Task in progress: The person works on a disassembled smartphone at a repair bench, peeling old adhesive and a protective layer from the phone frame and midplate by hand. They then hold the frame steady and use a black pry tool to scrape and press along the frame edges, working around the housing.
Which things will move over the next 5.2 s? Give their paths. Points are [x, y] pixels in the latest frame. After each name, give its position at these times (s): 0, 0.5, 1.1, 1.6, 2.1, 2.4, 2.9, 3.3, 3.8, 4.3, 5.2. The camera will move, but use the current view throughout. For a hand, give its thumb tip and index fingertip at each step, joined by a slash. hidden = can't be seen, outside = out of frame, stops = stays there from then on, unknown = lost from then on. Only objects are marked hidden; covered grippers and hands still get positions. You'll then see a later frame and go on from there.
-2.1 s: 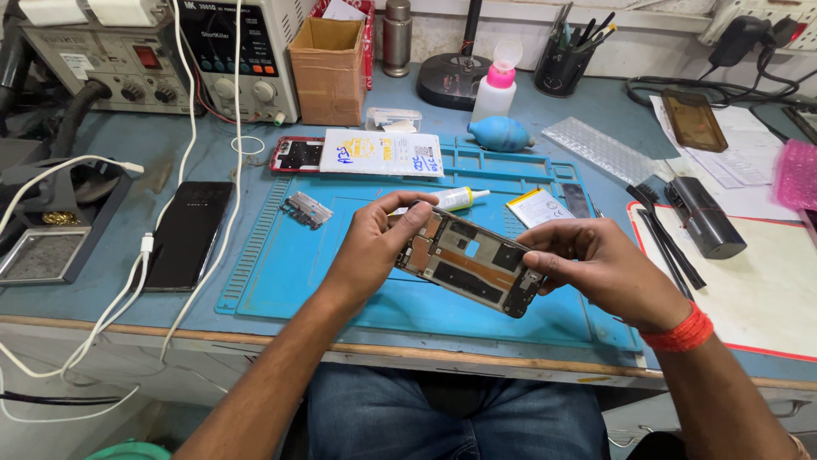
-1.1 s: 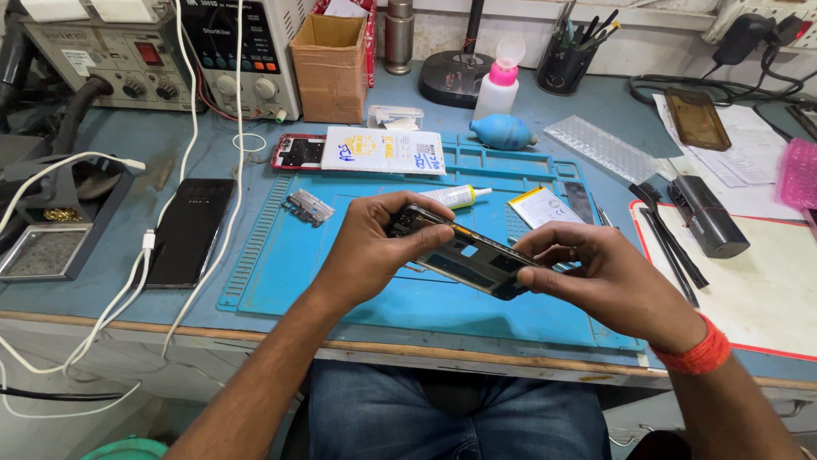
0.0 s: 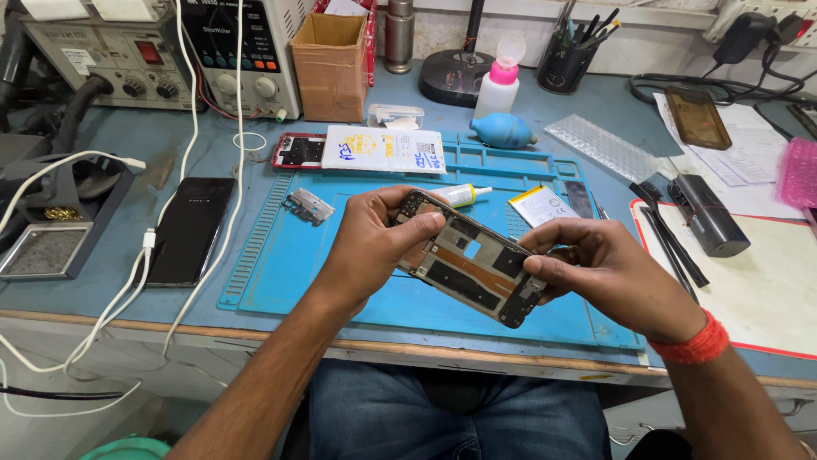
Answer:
smartphone frame: [470, 259] [483, 263] [498, 291] [499, 293] [480, 239] [486, 238] [524, 238] [500, 247] [454, 278] [460, 285] [462, 285]
small copper flex cable: [419, 268] [419, 268] [419, 268] [419, 268] [419, 268] [419, 268] [418, 267] [331, 234] [323, 237] stops
left hand: [440, 219]/[445, 213] [459, 246]/[468, 229] [486, 265]/[495, 251] [489, 264]/[496, 251] [460, 222]/[469, 201] [448, 246]/[449, 190] [411, 274]/[403, 266] [324, 241]/[324, 234] [397, 309]/[388, 222] [406, 323]/[406, 222] [408, 320]/[405, 219]
right hand: [532, 264]/[517, 259] [531, 268]/[515, 263] [515, 269]/[509, 266] [513, 264]/[513, 264] [539, 247]/[523, 231] [545, 258]/[534, 238] [577, 252]/[568, 232] [553, 269]/[546, 248] [495, 318]/[486, 299] [496, 328]/[492, 312] [484, 338]/[477, 293]

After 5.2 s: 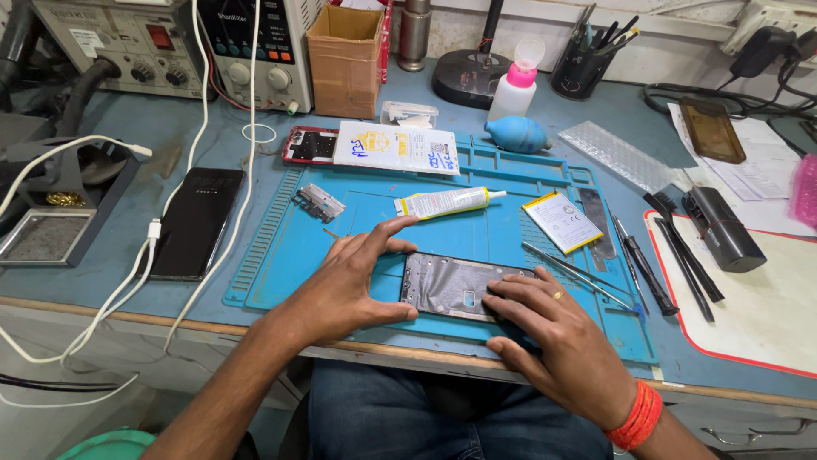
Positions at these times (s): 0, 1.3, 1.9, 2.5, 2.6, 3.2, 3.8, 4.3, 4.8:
smartphone frame: [470, 289] [459, 284] [461, 279] [457, 281] [449, 276] [455, 266] [435, 311] [437, 319] [437, 320]
silver tweezers: [577, 275] [560, 256] [531, 322] [573, 286] [588, 266] [574, 282] [586, 330] [571, 332] [566, 343]
left hand: [413, 323]/[414, 220] [411, 321]/[419, 229] [446, 317]/[401, 223] [443, 319]/[396, 232] [443, 312]/[389, 227] [479, 297]/[434, 201] [474, 353]/[418, 264] [480, 361]/[420, 281] [480, 363]/[420, 281]
right hand: [490, 344]/[485, 298] [573, 273]/[580, 270] [565, 319]/[560, 307] [564, 289]/[571, 287] [586, 275]/[584, 267] [578, 279]/[584, 230] [525, 326]/[522, 313] [510, 324]/[509, 315] [510, 331]/[508, 320]

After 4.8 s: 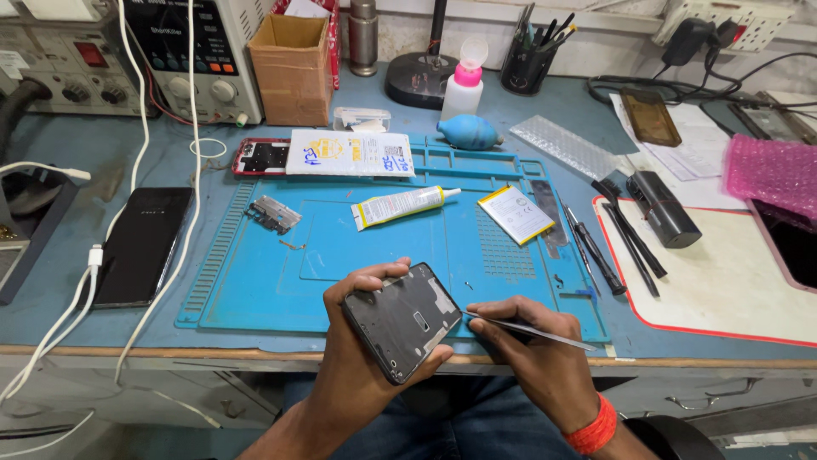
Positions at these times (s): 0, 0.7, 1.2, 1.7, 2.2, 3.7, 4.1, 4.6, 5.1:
smartphone frame: [402, 321] [392, 301] [392, 277] [392, 266] [395, 269] [416, 339] [408, 320] [394, 327] [398, 334]
silver tweezers: [530, 331] [527, 250] [493, 283] stops
black tweezers-style pry tool: hidden hidden hidden hidden hidden [575, 3] [525, 220] [518, 295] [528, 336]
left hand: [448, 359]/[381, 284] [433, 335]/[369, 262] [422, 312]/[364, 229] [421, 301]/[366, 217] [424, 306]/[369, 222] [376, 325]/[379, 305] [421, 344]/[379, 276] [435, 360]/[366, 280] [441, 370]/[368, 292]
right hand: [477, 324]/[475, 314] [496, 297]/[493, 284] [497, 315]/[502, 300] [508, 308]/[514, 293] [534, 236]/[551, 231] outside [564, 176]/[552, 180] [500, 302]/[502, 285] [501, 339]/[497, 322]

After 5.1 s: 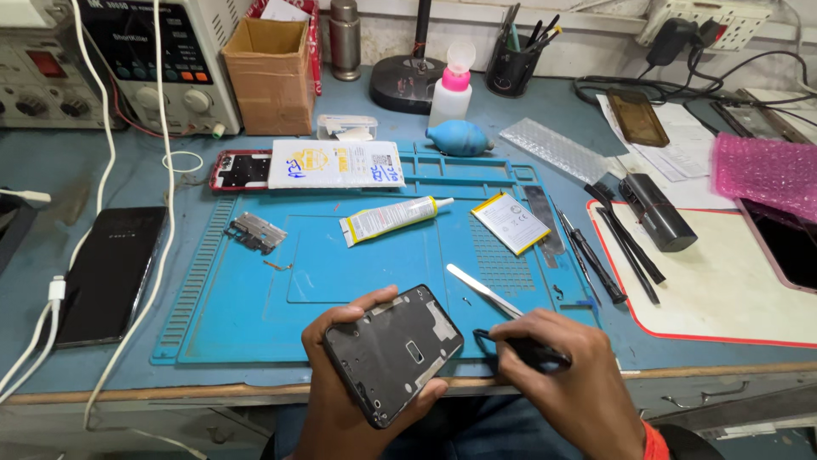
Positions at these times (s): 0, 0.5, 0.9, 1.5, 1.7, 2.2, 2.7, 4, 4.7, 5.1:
smartphone frame: [393, 353] [403, 359] [405, 362] [397, 338] [397, 334] [399, 333] [401, 330] [410, 316] stops
black tweezers-style pry tool: [526, 346] [530, 360] [527, 360] [507, 337] [519, 347] [516, 343] [509, 331] [526, 317] [524, 307] [515, 300]
left hand: [440, 388]/[361, 310] [450, 397]/[376, 323] [454, 398]/[381, 325] [443, 374]/[368, 295] [440, 368]/[368, 291] [443, 366]/[371, 290] [442, 362]/[372, 288] [413, 336]/[369, 260] [374, 348]/[388, 325] [373, 342]/[398, 320]
right hand: [499, 351]/[494, 332] [488, 352]/[484, 333] [486, 349]/[484, 332] [472, 329]/[468, 315] [481, 339]/[476, 324] [479, 336]/[473, 319] [475, 332]/[469, 318] [493, 328]/[479, 312] [493, 323]/[475, 308] [484, 319]/[470, 308]

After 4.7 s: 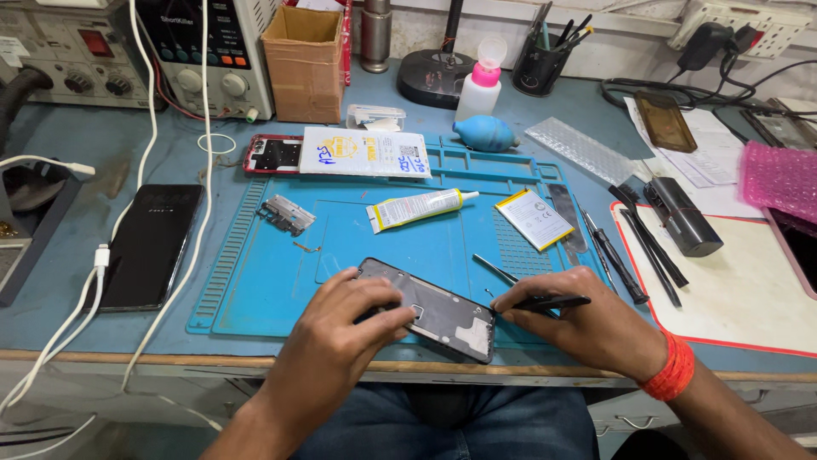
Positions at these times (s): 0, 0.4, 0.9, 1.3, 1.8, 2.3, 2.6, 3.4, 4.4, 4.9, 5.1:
smartphone frame: [428, 310] [433, 309] [436, 312] [437, 312] [438, 313] [437, 314] [436, 315] [435, 318] [433, 323] [433, 322] [424, 327]
black tweezers-style pry tool: [541, 304] [533, 297] [524, 295] [521, 296] [504, 290] [494, 284] [499, 289] [424, 268] [408, 260] stops
left hand: [393, 334]/[408, 312] [393, 329]/[418, 308] [399, 337]/[421, 313] [401, 341]/[422, 316] [402, 342]/[423, 317] [404, 343]/[423, 318] [404, 346]/[423, 321] [406, 349]/[421, 325] [405, 355]/[421, 327] [410, 352]/[423, 327] [455, 383]/[460, 339]
right hand: [510, 318]/[492, 303] [501, 313]/[488, 302] [495, 310]/[483, 300] [488, 311]/[477, 300] [475, 307]/[464, 296] [468, 300]/[455, 292] [467, 303]/[456, 295] [409, 285]/[402, 276] [391, 279]/[386, 272] stops

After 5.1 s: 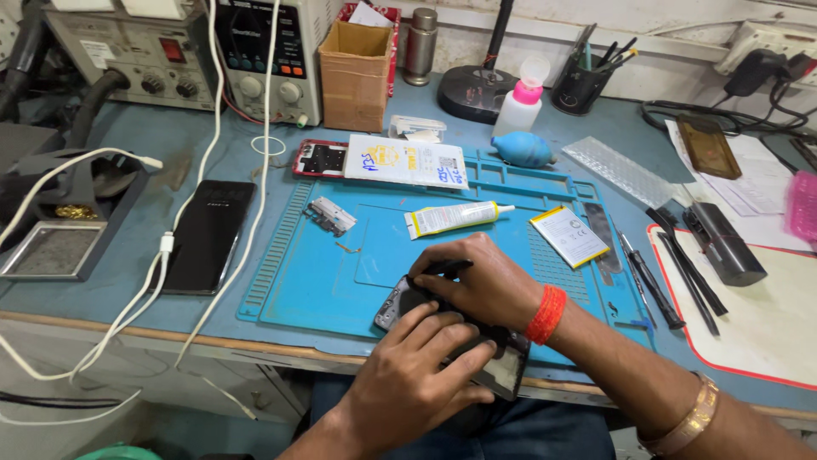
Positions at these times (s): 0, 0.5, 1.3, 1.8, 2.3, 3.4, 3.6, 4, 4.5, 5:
smartphone frame: [453, 335] [440, 339] [411, 280] [468, 302] [457, 374] [481, 378] [484, 379] [487, 379] [475, 343] [471, 343]
black tweezers-style pry tool: [443, 270] [452, 261] [548, 255] [553, 268] [556, 283] [553, 319] [551, 316] [550, 329] [613, 379] [615, 381]
left hand: [480, 393]/[488, 350] [438, 365]/[460, 342] [419, 290]/[421, 272] [445, 313]/[451, 283] [438, 357]/[460, 335] [460, 366]/[481, 335] [463, 368]/[481, 335] [469, 367]/[484, 336] [455, 346]/[470, 311] [449, 346]/[469, 311]
right hand: [422, 283]/[417, 277] [429, 277]/[423, 269] [508, 271]/[505, 260] [516, 285]/[512, 276] [519, 297]/[510, 285] [520, 322]/[506, 309] [518, 316]/[506, 307] [518, 331]/[512, 318] [572, 374]/[560, 355] [574, 374]/[563, 359]

